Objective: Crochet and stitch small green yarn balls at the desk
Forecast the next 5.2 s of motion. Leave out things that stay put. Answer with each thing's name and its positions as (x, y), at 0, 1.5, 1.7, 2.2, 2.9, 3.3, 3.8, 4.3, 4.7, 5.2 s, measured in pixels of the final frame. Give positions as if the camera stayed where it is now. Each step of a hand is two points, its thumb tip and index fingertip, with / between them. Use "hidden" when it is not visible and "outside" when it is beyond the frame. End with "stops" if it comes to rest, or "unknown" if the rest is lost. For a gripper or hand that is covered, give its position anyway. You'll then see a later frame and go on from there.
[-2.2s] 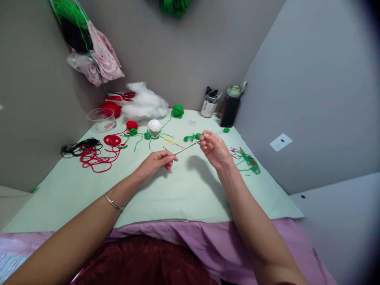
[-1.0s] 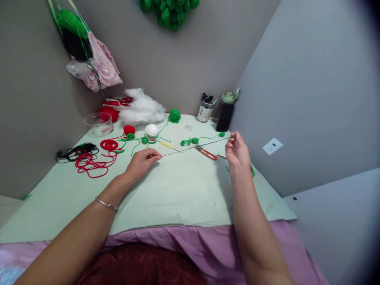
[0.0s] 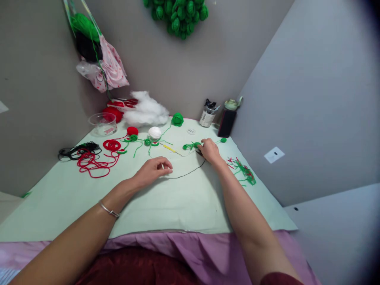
black thread with needle: (190, 172) hidden (176, 169) (178, 164) (167, 162) (173, 171) (172, 166) (192, 150) (201, 162) (192, 180)
left hand: (173, 171)/(171, 171) (169, 162)/(171, 164) (170, 165)/(166, 166) (165, 155)/(160, 151) (166, 153)/(166, 154) (170, 164)/(165, 166) (164, 154)/(155, 153) (164, 154)/(161, 152) (174, 176)/(175, 175) (177, 173)/(176, 175)
right hand: (199, 145)/(199, 142) (170, 160)/(170, 165) (174, 158)/(174, 163) (178, 154)/(180, 160) (167, 161)/(167, 167) (172, 157)/(172, 161) (174, 158)/(175, 163) (227, 140)/(229, 132) (236, 140)/(237, 137) (201, 142)/(196, 141)

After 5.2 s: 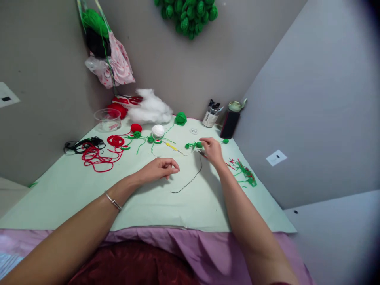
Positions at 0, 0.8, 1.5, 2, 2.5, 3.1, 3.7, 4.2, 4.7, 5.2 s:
small green crocheted ball: (199, 145) (181, 151) (166, 151) (167, 152) (167, 155) (169, 152) (171, 153) (172, 156) stops
black thread with needle: (192, 180) (188, 182) (182, 187) (182, 187) (181, 179) (183, 180) (185, 181) (186, 180) stops
left hand: (179, 171)/(178, 173) (175, 157)/(175, 156) (163, 147)/(167, 149) (168, 149)/(167, 152) (165, 147)/(167, 147) (171, 151)/(171, 151) (171, 154)/(171, 150) (173, 156)/(172, 154) stops
right hand: (203, 142)/(199, 141) (181, 150)/(183, 156) (177, 160)/(175, 163) (176, 162)/(176, 166) (173, 161)/(172, 164) (175, 157)/(173, 159) (175, 158)/(176, 159) (176, 161)/(178, 160) (177, 160)/(178, 157) (181, 160)/(177, 156)

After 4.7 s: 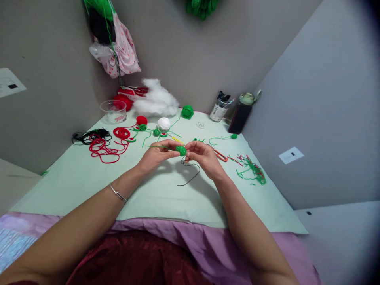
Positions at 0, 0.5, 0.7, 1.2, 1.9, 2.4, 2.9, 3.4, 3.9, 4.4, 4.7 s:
small green crocheted ball: (181, 150) (180, 149) (179, 148) (182, 153) (183, 160) (182, 157) (181, 155) (179, 152) (183, 156) (187, 165) (178, 157)
black thread with needle: (194, 172) (194, 171) (193, 172) (192, 172) (186, 175) (194, 149) (199, 157) (189, 164) (192, 152) (196, 153) (193, 152)
left hand: (181, 153)/(182, 147) (180, 150)/(180, 145) (180, 150)/(179, 144) (183, 157)/(184, 149) (186, 161)/(182, 158) (182, 154)/(186, 153) (181, 151)/(186, 152) (180, 146)/(183, 151) (184, 158)/(187, 154) (189, 172)/(188, 165) (182, 164)/(182, 155)
right hand: (184, 154)/(185, 150) (188, 154)/(184, 150) (188, 155)/(184, 150) (182, 156)/(182, 149) (182, 154)/(182, 157) (215, 136)/(217, 138) (225, 132)/(228, 134) (188, 152)/(187, 157) (198, 144)/(199, 149) (209, 138)/(213, 142) (202, 141)/(206, 146)

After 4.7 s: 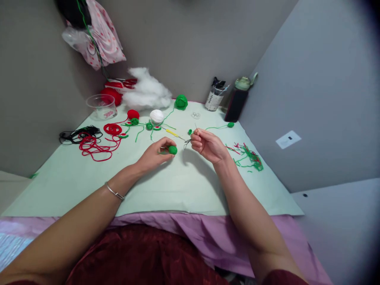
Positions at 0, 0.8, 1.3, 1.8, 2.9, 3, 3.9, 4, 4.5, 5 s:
small green crocheted ball: (172, 150) (166, 159) (161, 153) (160, 146) (155, 155) (155, 155) (159, 161) (159, 162) (157, 157) (155, 157)
black thread with needle: (186, 143) (181, 139) (172, 144) (176, 142) (174, 137) (176, 137) (176, 154) (177, 152) (166, 143) (178, 152)
left hand: (177, 157)/(176, 147) (174, 142)/(173, 149) (164, 133)/(164, 133) (175, 148)/(173, 148) (163, 135)/(155, 134) (163, 135)/(155, 134) unknown
right hand: (196, 132)/(200, 136) (189, 130)/(190, 138) (165, 152)/(163, 157) (178, 135)/(177, 142) (184, 135)/(183, 140) (185, 136)/(183, 138) (176, 142)/(176, 147) (176, 142)/(176, 147) (169, 146)/(168, 151) (178, 137)/(176, 143)

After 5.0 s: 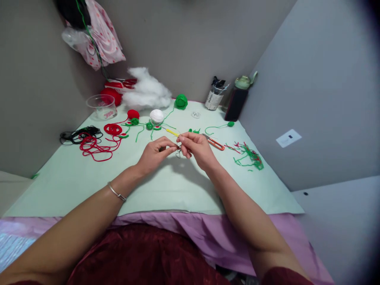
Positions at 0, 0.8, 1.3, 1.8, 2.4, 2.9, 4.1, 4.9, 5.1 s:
small green crocheted ball: (156, 156) (153, 156) (155, 155) (157, 156) (173, 140) (160, 129) (166, 137) (168, 136) (171, 140)
black thread with needle: (179, 151) (179, 140) (189, 139) (163, 144) (175, 156) (193, 140) (179, 157) (177, 154) (176, 154)
left hand: (178, 148)/(178, 151) (167, 137)/(156, 138) (164, 136)/(156, 134) (164, 135)/(157, 134) (168, 137)/(169, 132) (160, 128)/(159, 126) (172, 143)/(167, 133) (169, 135)/(167, 131) (172, 140)/(169, 135)
right hand: (178, 137)/(177, 143) (183, 136)/(183, 141) (194, 129)/(190, 129) (157, 160)/(154, 158) (176, 140)/(176, 146) (209, 119)/(209, 127) (173, 145)/(173, 151) (175, 146)/(172, 144) (173, 145)/(176, 147)

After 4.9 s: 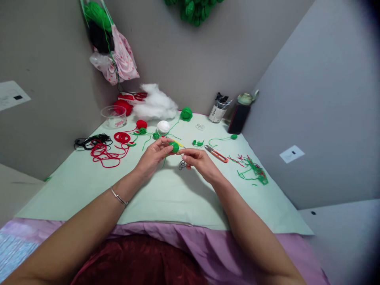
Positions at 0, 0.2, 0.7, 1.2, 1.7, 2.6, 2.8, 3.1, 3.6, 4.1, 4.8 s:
small green crocheted ball: (175, 147) (177, 150) (179, 154) stops
left hand: (175, 146)/(174, 142) (178, 151)/(175, 146) (182, 158)/(177, 151) (183, 160)/(178, 152) stops
right hand: (180, 157)/(177, 154) (179, 156)/(181, 158) (181, 160)/(182, 158) (183, 159)/(182, 154) (184, 161)/(185, 158) (181, 161)/(181, 155) (182, 162)/(181, 156) (182, 161)/(181, 159) (181, 161)/(182, 162) (182, 160)/(182, 161) (179, 160)/(179, 157)

